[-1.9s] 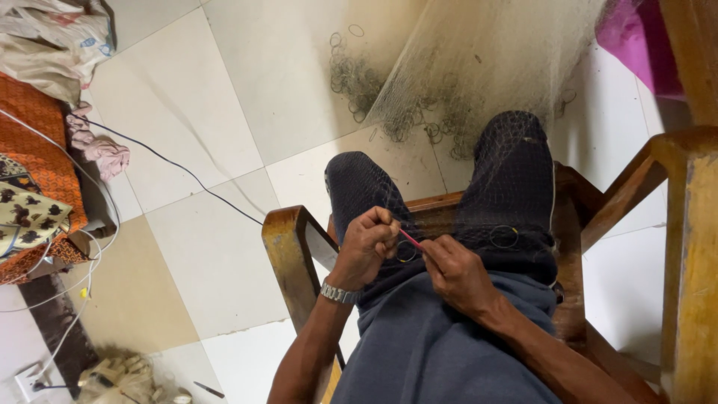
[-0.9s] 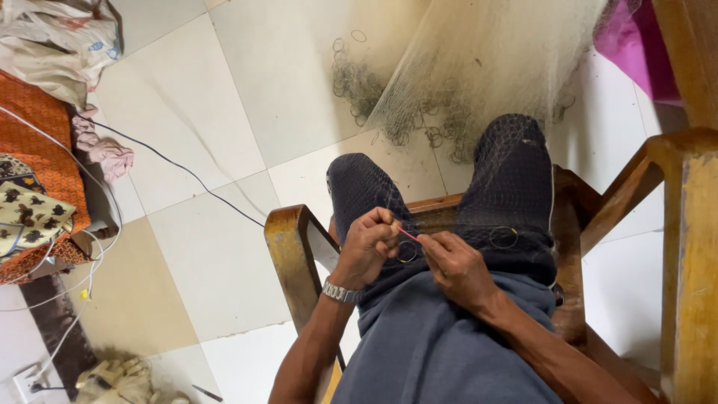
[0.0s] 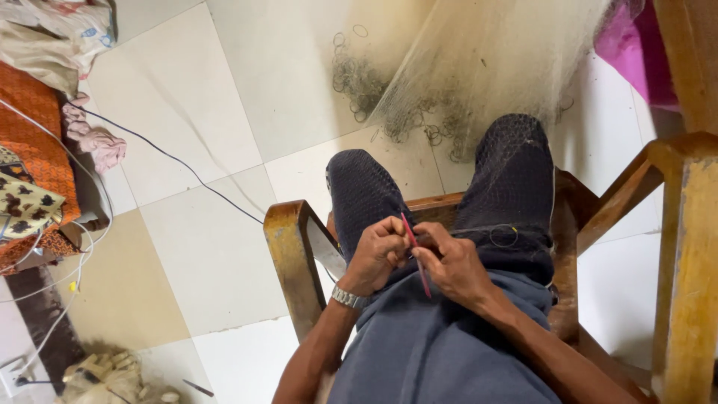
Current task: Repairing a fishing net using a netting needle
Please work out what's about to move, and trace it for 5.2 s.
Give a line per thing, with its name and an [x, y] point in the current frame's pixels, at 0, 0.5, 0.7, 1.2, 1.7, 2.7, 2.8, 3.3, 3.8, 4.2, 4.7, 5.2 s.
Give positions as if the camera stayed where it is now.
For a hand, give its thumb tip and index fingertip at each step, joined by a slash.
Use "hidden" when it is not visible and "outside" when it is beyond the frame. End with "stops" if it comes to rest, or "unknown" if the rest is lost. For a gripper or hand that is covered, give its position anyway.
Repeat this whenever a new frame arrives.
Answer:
pink netting needle: [417, 254] [424, 253] [413, 234] [437, 157] [309, 253] [273, 279] [275, 277] [268, 285] [264, 278] [265, 284] [278, 289] [282, 275]
translucent fishing net with rings: [478, 103] [481, 91] [478, 93] [479, 91] [481, 92] [478, 88] [478, 88] [487, 89] [486, 89] [486, 90] [483, 90] [480, 92]
left hand: [410, 244]/[402, 234] [413, 240]/[412, 230] [409, 237]/[406, 226] [407, 230]/[401, 219] [401, 230]/[396, 223] [402, 224]/[395, 214] [401, 223]/[396, 212] [400, 221]/[401, 215] [406, 223]/[409, 228] [404, 223]/[408, 226] [401, 230]/[411, 213] [398, 213]/[410, 210]
right hand: [413, 248]/[413, 227] [400, 223]/[408, 223] [404, 201]/[413, 216] [438, 119]/[427, 125] [319, 263]/[307, 277] [275, 281]/[285, 290] [281, 279]/[293, 289] [282, 287]/[283, 293] [271, 281]/[277, 285] [275, 284]/[280, 294] [307, 299]/[300, 293] [308, 266]/[289, 266]

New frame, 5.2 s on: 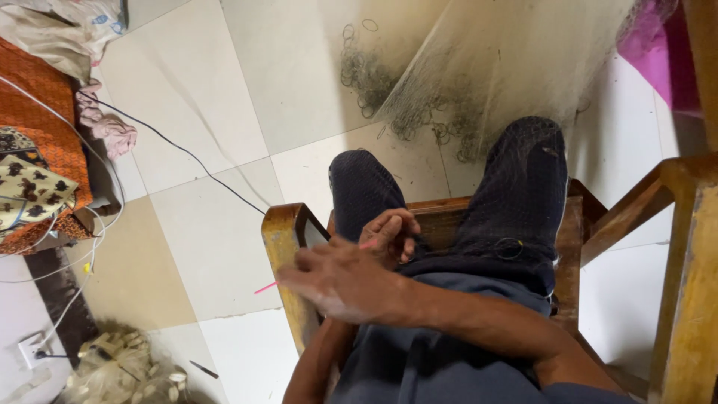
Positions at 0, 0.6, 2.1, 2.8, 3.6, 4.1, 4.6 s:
pink netting needle: [273, 285] [465, 224] [472, 234] [479, 236] [413, 247] [389, 290] [356, 328]
translucent fishing net with rings: [487, 99] [474, 99] [501, 100] [500, 103] [495, 101] [506, 106] [506, 104]
left hand: [397, 219]/[409, 216] [404, 232]/[411, 230] [393, 235]/[398, 243] [393, 240]/[400, 246] [394, 238]/[398, 248] [401, 242]/[405, 253] [411, 230]/[414, 243]
right hand: [299, 277]/[280, 276] [462, 226]/[451, 222] [454, 234]/[446, 236] [458, 238]/[457, 239] [413, 251]/[402, 231] [385, 284]/[375, 296] [339, 334]/[328, 347]

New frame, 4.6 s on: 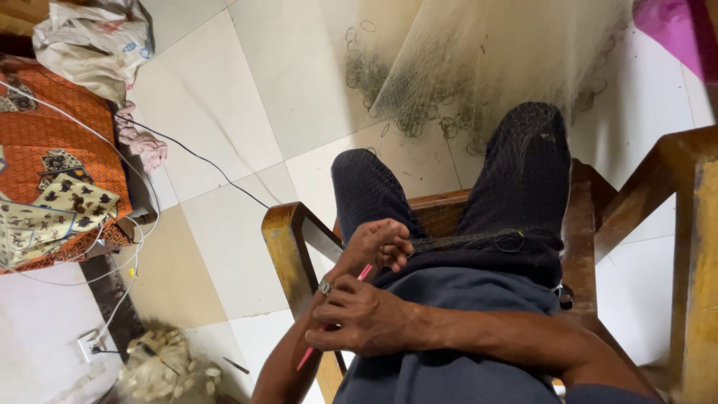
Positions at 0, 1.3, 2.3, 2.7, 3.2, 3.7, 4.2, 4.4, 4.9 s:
pink netting needle: [334, 316] [329, 318] [337, 341] [309, 329] [302, 287] [301, 285] [278, 292] [266, 304] [276, 256]
translucent fishing net with rings: [487, 91] [481, 90] [479, 89] [476, 87] [469, 84] [487, 84] [490, 90] [484, 88] [469, 78]
left hand: [400, 223]/[406, 236] [399, 216]/[399, 225] [392, 211]/[395, 222] [390, 225]/[389, 234] [382, 209]/[376, 207] [393, 204]/[393, 198] [402, 250]/[401, 238] [398, 244]/[399, 233] [367, 224]/[370, 211]
right hand: [317, 322]/[308, 334] [313, 321]/[303, 335] [337, 344]/[322, 351] [328, 322]/[305, 321] [306, 297]/[272, 299] [320, 280]/[312, 280] [301, 275]/[274, 283] [286, 295]/[260, 294] [298, 240]/[271, 245]

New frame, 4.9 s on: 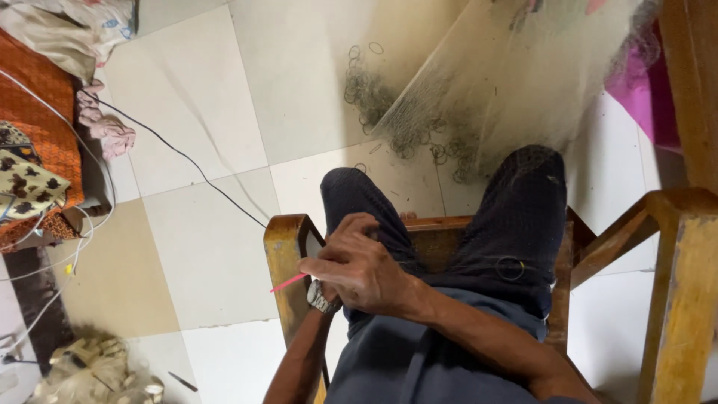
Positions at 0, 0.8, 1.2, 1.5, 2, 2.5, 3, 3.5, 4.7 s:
pink netting needle: [303, 276] [462, 208] [405, 236] [387, 227] [362, 214] [363, 216] [349, 218] [392, 223] [418, 269]
translucent fishing net with rings: [489, 119] [480, 109] [480, 109] [480, 109] [474, 119] [462, 115] [479, 112] [481, 108] [472, 110]
left hand: [378, 247]/[383, 234] [381, 223]/[378, 197] [427, 228]/[448, 215] [404, 214]/[424, 207] [379, 210]/[396, 210] [379, 212]/[396, 213] [359, 215]/[380, 224] [404, 206]/[422, 212] [431, 263]/[453, 237]
right hand: [329, 261]/[297, 265] [455, 217]/[448, 205] [434, 246]/[423, 228] [492, 248]/[520, 216] [512, 269]/[533, 276] [550, 236]/[558, 239] [542, 227]/[543, 222] [541, 238]/[532, 234] [437, 281]/[429, 269]

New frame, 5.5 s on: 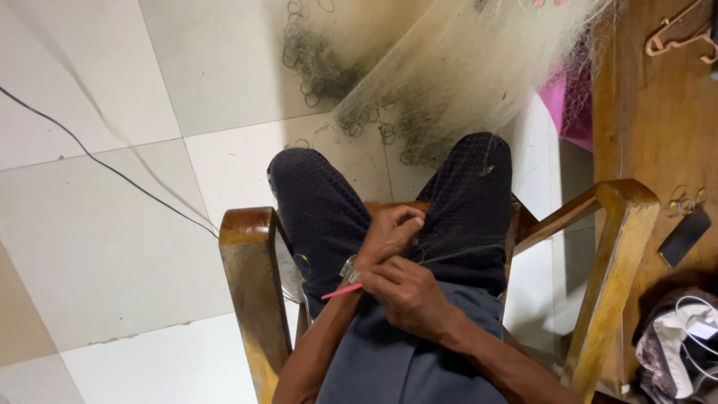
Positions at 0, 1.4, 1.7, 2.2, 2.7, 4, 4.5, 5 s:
pink netting needle: [357, 287] [465, 255] [449, 283] [464, 270] [466, 268] [509, 265] [272, 384] [272, 295]
translucent fishing net with rings: [442, 101] [454, 104] [459, 108] [458, 108] [457, 108] [445, 110] stops
left hand: [422, 217]/[425, 222] [439, 228]/[438, 220] [446, 223]/[442, 217] [443, 221]/[442, 216] [444, 222]/[445, 214] [437, 230]/[437, 227] [432, 234]/[437, 231] [437, 246]/[439, 234]
right hand: [370, 282]/[359, 278] [464, 272]/[460, 255] [455, 297]/[445, 279] [468, 289]/[459, 274] [471, 275]/[465, 284] [532, 240]/[508, 240] [311, 353]/[281, 363] [309, 283]/[275, 278]

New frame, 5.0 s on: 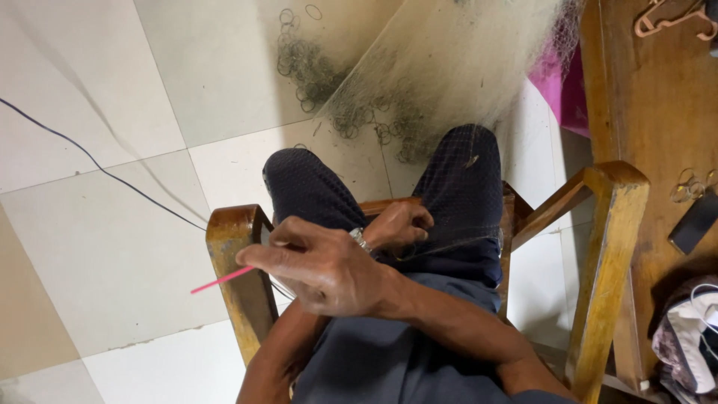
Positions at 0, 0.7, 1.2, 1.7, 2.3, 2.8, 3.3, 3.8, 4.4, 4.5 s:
pink netting needle: [241, 273] [233, 258] [242, 253] [216, 314] [226, 293] [444, 230] [437, 228] [419, 234] [293, 365] [290, 363]
left hand: [430, 236]/[432, 224] [431, 226]/[427, 217] [424, 218]/[426, 217] [430, 230]/[426, 231] [422, 226]/[423, 233] [423, 219]/[421, 223] [420, 219]/[421, 223] [405, 219]/[406, 221] [419, 226]/[415, 232] [420, 226]/[416, 230]
right hand: [280, 262]/[243, 255] [269, 250]/[236, 242] [267, 243]/[232, 240] [244, 295]/[214, 300] [255, 287]/[229, 283] [465, 242]/[451, 226] [453, 236]/[440, 227] [425, 235]/[420, 227] [309, 340]/[294, 351] [297, 351]/[282, 358]

